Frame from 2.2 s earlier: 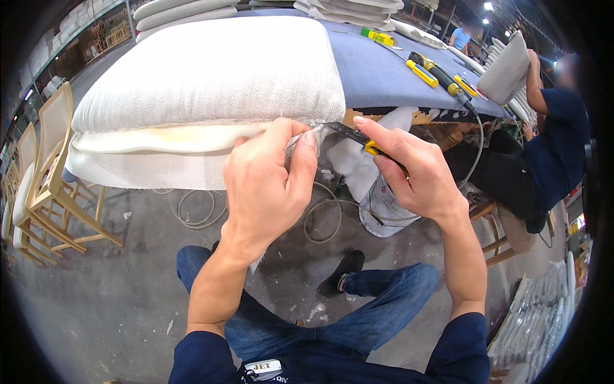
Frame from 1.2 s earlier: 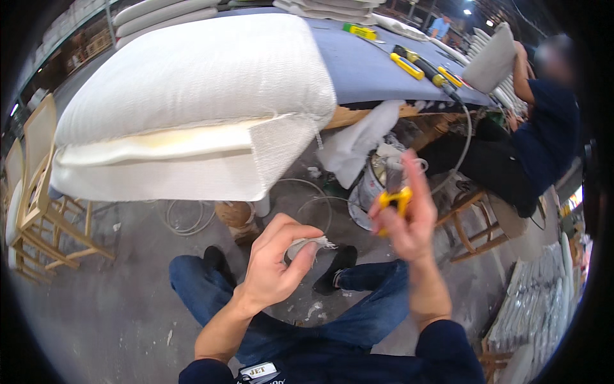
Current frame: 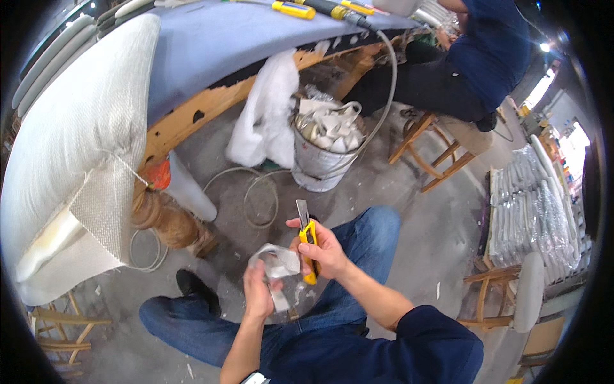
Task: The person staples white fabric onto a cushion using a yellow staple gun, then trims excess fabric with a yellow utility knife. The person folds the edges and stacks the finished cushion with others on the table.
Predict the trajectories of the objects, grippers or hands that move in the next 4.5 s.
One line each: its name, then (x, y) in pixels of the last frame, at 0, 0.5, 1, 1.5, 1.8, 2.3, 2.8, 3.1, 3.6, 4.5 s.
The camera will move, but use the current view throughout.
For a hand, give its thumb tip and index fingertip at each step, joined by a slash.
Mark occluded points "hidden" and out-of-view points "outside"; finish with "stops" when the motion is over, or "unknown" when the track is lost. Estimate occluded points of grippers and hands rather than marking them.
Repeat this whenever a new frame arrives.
yellow utility knife: (308, 248) (371, 210) (378, 207) (361, 198) (352, 71) (249, 3) (234, 16) (231, 16) (228, 17) (272, 15)
white fabric scrap strip: (275, 264) (288, 241) (340, 123) hidden hidden hidden hidden hidden hidden hidden
left hand: (256, 262)/(267, 257) (276, 220)/(283, 223) (317, 155)/(305, 142) (233, 233)/(231, 222) (193, 237)/(188, 220) (193, 260)/(186, 243) (110, 265)/(82, 245) (143, 189)/(127, 180) (165, 219)/(159, 204) (125, 188)/(130, 156)
right hand: (298, 248)/(287, 224) (380, 196)/(376, 178) (393, 193)/(384, 174) (375, 180)/(361, 166) (347, 47)/(342, 24) (248, 15)/outside (224, 20)/(225, 4) (229, 18)/(230, 11) (230, 18)/(229, 12) (222, 21)/(220, 15)

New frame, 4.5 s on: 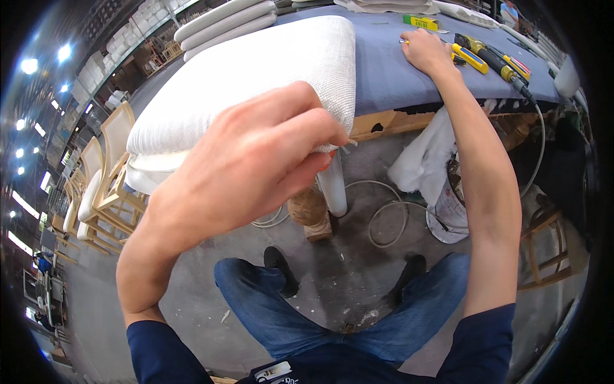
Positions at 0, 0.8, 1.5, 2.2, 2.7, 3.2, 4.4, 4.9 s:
white fabric seat cushion: (249, 79) (249, 79) (249, 79) (260, 54) (266, 54) (259, 59) (225, 86) (209, 112)
yellow utility knife: (451, 56) (453, 59) (453, 58) (432, 52) stops
left hand: (314, 160)/(335, 141) (297, 173)/(313, 149) (308, 159)/(301, 136) (321, 136)/(296, 124) (321, 128)/(294, 125) (321, 132)/(298, 128) (327, 121)/(305, 116) (331, 113)/(306, 101)
right hand: (407, 46)/(404, 38) (404, 45)/(401, 38) (404, 46)/(401, 40) (329, 147)/(354, 83) (316, 139)/(346, 83) (323, 148)/(353, 93) (332, 168)/(361, 114) (346, 150)/(382, 92)

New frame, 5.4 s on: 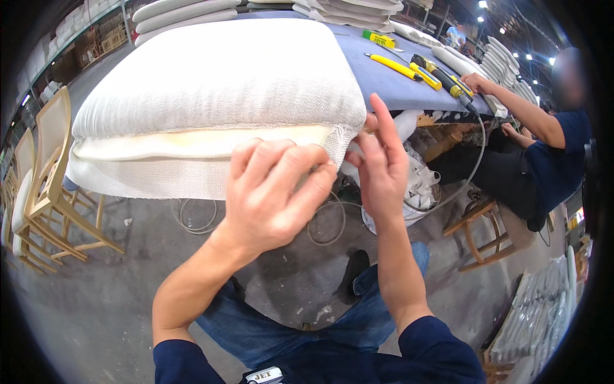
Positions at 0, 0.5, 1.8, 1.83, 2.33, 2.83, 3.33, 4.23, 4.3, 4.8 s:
white fabric seat cushion: (221, 91) (221, 91) (217, 95) (217, 94) (234, 114) (224, 109) (205, 142) (221, 97) (226, 97) (218, 101)
left hand: (313, 178)/(325, 169) (319, 183)/(328, 142) (116, 75)/(116, 78) (119, 72)/(118, 75) (126, 69)/(125, 64) (128, 96)/(124, 82) (129, 96)/(126, 81) (159, 66)/(150, 59) (180, 51)/(172, 44) (272, 43)/(264, 42)
right hand: (358, 136)/(370, 96) (371, 141)/(380, 96) (334, 64)/(337, 37) (334, 64)/(337, 37) (339, 81)/(343, 39) (341, 114)/(334, 69) outside (311, 52)/(317, 69) stops

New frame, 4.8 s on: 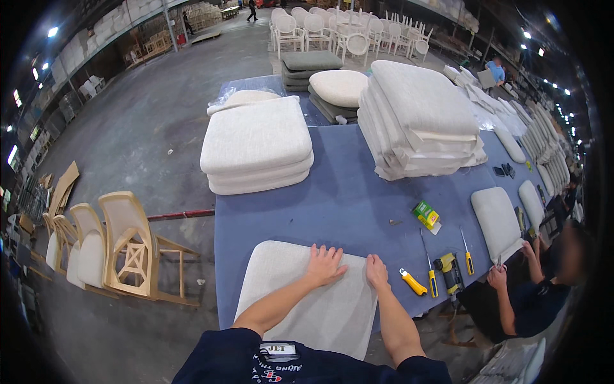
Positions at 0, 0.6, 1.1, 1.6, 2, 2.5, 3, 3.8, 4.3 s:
left hand: (344, 266)/(338, 249) (266, 254)/(254, 246) (263, 255)/(254, 247) (262, 255)/(254, 247) (260, 254)/(252, 247) (260, 253)/(253, 246) (259, 253)/(252, 246) (272, 243)/(267, 236) (340, 259)/(334, 247)
right hand: (370, 255)/(371, 258) (359, 253)/(363, 251) (275, 251)/(281, 239) (321, 259)/(330, 249) (355, 261)/(365, 255) (370, 258)/(374, 261) (377, 256)/(377, 263) (378, 278)/(378, 277) (380, 277)/(380, 276)

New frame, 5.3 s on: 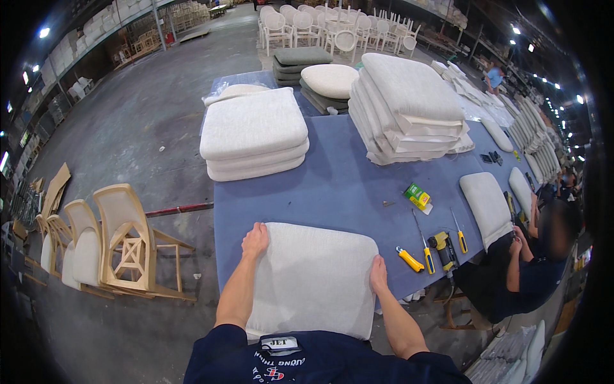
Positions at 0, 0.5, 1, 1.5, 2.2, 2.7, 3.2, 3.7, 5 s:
white fabric seat cushion: (313, 280) (314, 281) (311, 281) (310, 279) (310, 280) (311, 280) (311, 279) (311, 281) (441, 279)
left hand: (263, 224)/(259, 227) (261, 225)/(258, 225) (253, 237)/(253, 240) (249, 235)/(252, 238) (248, 236)/(251, 239) (249, 266)/(246, 261) (247, 279)/(244, 279) (242, 278)/(242, 277) (353, 275)/(358, 272)

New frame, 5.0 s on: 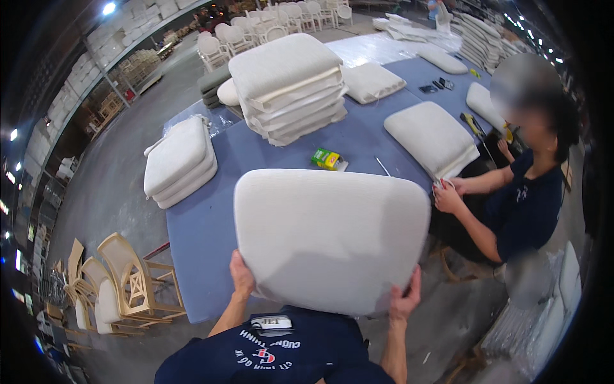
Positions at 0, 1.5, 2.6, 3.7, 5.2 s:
white fabric seat cushion: (328, 240) (284, 61) (280, 56) stops
left hand: (234, 252)/(248, 250) (247, 69)/(234, 69) (246, 274)/(250, 274) (242, 301)/(246, 301) unknown
right hand: (391, 283)/(414, 265) (296, 76)/(299, 64) (343, 329)/(342, 327) (335, 331)/(333, 331) (271, 265)/(271, 261)

